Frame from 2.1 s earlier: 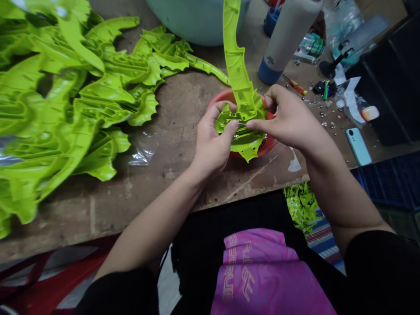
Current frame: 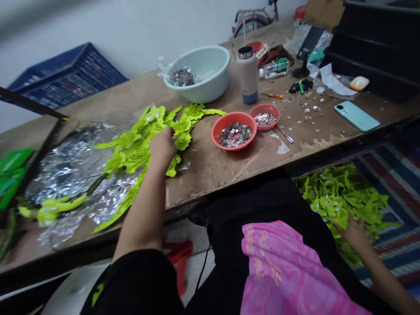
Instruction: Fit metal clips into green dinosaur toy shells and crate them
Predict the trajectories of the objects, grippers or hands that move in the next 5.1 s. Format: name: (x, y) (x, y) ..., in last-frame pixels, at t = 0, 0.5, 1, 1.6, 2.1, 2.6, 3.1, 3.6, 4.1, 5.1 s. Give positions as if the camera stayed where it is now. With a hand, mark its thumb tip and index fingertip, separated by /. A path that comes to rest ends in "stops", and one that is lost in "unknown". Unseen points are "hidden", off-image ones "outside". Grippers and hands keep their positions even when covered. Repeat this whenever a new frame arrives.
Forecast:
green dinosaur toy shell: (164, 145) (228, 198) (190, 104) (200, 117) (207, 118) (210, 119) (204, 120) (204, 118) stops
small metal clip: hidden hidden hidden (234, 121) (218, 129) (216, 124) (225, 119) (214, 128) hidden hidden
left hand: (183, 136)/(176, 137) (250, 224)/(253, 230) (200, 115)/(204, 111) (204, 125)/(197, 110) (216, 123)/(207, 120) (217, 124)/(207, 120) (213, 123)/(203, 117) (214, 126)/(200, 118) (218, 134)/(205, 120) (221, 133)/(209, 123)
right hand: (329, 217)/(342, 217) (238, 194)/(236, 176) (224, 112)/(222, 113) (235, 122)/(232, 124) (214, 130)/(218, 129) (211, 119)/(218, 119) (218, 117)/(223, 117) (214, 128)/(218, 127) (211, 133)/(216, 133) (208, 118)/(216, 125)

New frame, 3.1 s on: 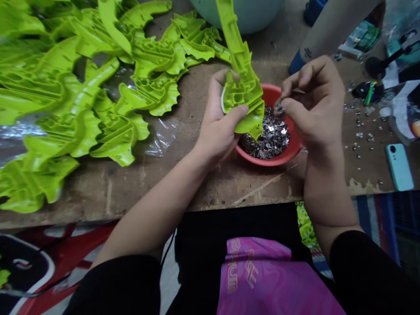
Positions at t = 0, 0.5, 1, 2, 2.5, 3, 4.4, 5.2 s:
green dinosaur toy shell: (244, 94) (245, 91) (249, 91) (247, 86) (248, 82) (248, 81) (262, 107) (263, 123)
small metal clip: (278, 108) (245, 114) hidden hidden hidden hidden hidden hidden
left hand: (256, 109)/(236, 79) (254, 117)/(231, 80) (261, 144)/(242, 92) (262, 137)/(242, 101) (259, 140)/(244, 102) (270, 128)/(246, 96) (260, 125)/(271, 69) (256, 129)/(277, 88)
right hand: (269, 100)/(272, 100) (247, 115)/(252, 113) (240, 123)/(245, 124) (255, 94)/(253, 111) (260, 96)/(257, 112) (249, 97)/(251, 106) (322, 107)/(322, 104) (270, 98)/(280, 95)

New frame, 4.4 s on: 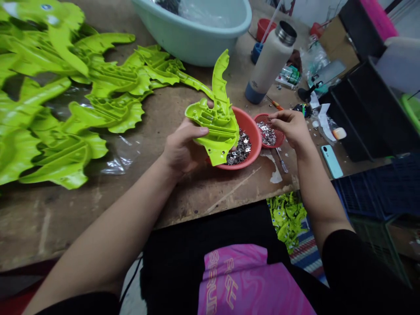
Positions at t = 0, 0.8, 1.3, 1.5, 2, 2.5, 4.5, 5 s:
green dinosaur toy shell: (217, 123) (220, 134) (219, 145) (221, 146) (224, 127) (221, 125) (251, 178) (309, 221)
thin metal tool: (281, 160) hidden hidden hidden (283, 156) (275, 147) (281, 161) (285, 165)
left hand: (214, 135)/(220, 96) (212, 139)/(229, 109) (214, 147)/(235, 125) (216, 148)/(235, 128) (220, 134)/(216, 113) (221, 131)/(212, 113) (238, 189)/(229, 164) unknown
right hand: (270, 121)/(270, 120) (218, 116)/(227, 114) (220, 121)/(213, 127) (216, 121)/(210, 128) (284, 163)/(285, 161) (276, 144)/(275, 145) (285, 169)/(284, 161) (307, 242)/(313, 225)

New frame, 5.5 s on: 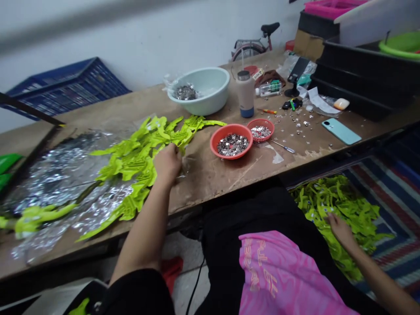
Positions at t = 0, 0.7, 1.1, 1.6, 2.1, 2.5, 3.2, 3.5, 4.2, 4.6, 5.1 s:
green dinosaur toy shell: (169, 153) (209, 133) (198, 129) (204, 129) (202, 129) (203, 128) (197, 127) (196, 128) (203, 131) (207, 132) (215, 140)
left hand: (181, 149)/(177, 155) (206, 141)/(205, 139) (194, 131)/(201, 125) (210, 139)/(198, 125) (210, 139)/(197, 124) (210, 139)/(197, 124) (210, 140)/(196, 130) (211, 138)/(195, 130) (204, 136)/(198, 129) (203, 133)/(204, 124) (210, 139)/(219, 125)
right hand: (323, 209)/(320, 215) (211, 119)/(213, 124) (230, 146)/(229, 149) (230, 141)/(229, 142) (231, 135)/(231, 140) (228, 144)/(229, 146) (203, 128)/(206, 131) (202, 129)/(204, 133) (258, 132)/(256, 133) (255, 124)/(254, 125) (213, 133)/(217, 133)

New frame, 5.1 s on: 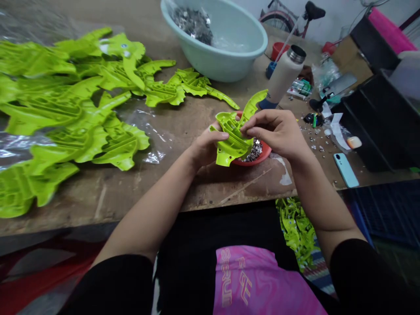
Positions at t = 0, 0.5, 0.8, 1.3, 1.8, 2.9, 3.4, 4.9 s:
green dinosaur toy shell: (233, 137) (232, 144) (233, 146) (234, 144) (235, 145) (244, 136) (246, 137) (296, 231)
left hand: (232, 136)/(244, 116) (226, 140)/(244, 125) (221, 143)/(245, 129) (224, 143)/(245, 128) (226, 143)/(246, 128) (242, 144)/(239, 121) (247, 135)/(238, 125) (295, 240)/(286, 221)
right hand: (241, 130)/(242, 130) (240, 105)/(238, 109) (236, 125)/(229, 130) (236, 125)/(232, 130) (244, 125)/(239, 124) (247, 138)/(245, 140) (251, 139)/(266, 125) (307, 226)/(297, 200)

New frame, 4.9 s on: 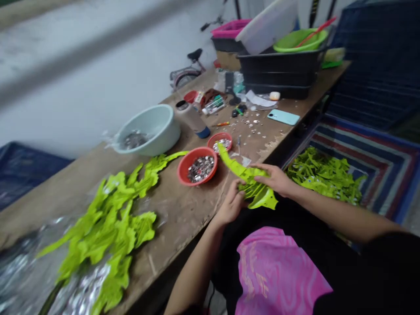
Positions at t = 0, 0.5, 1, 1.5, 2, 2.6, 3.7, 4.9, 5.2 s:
green dinosaur toy shell: (140, 228) (150, 224) (169, 210) (183, 189) (159, 165) (161, 171) (157, 171) (169, 168) (167, 170)
left hand: (252, 192)/(249, 186) (157, 210)/(147, 212) (182, 206)/(172, 203) (175, 193)/(175, 194) (162, 172)/(154, 170) (173, 176)/(168, 168) (166, 175)/(154, 173) (176, 176)/(165, 166) (174, 177)/(166, 165)

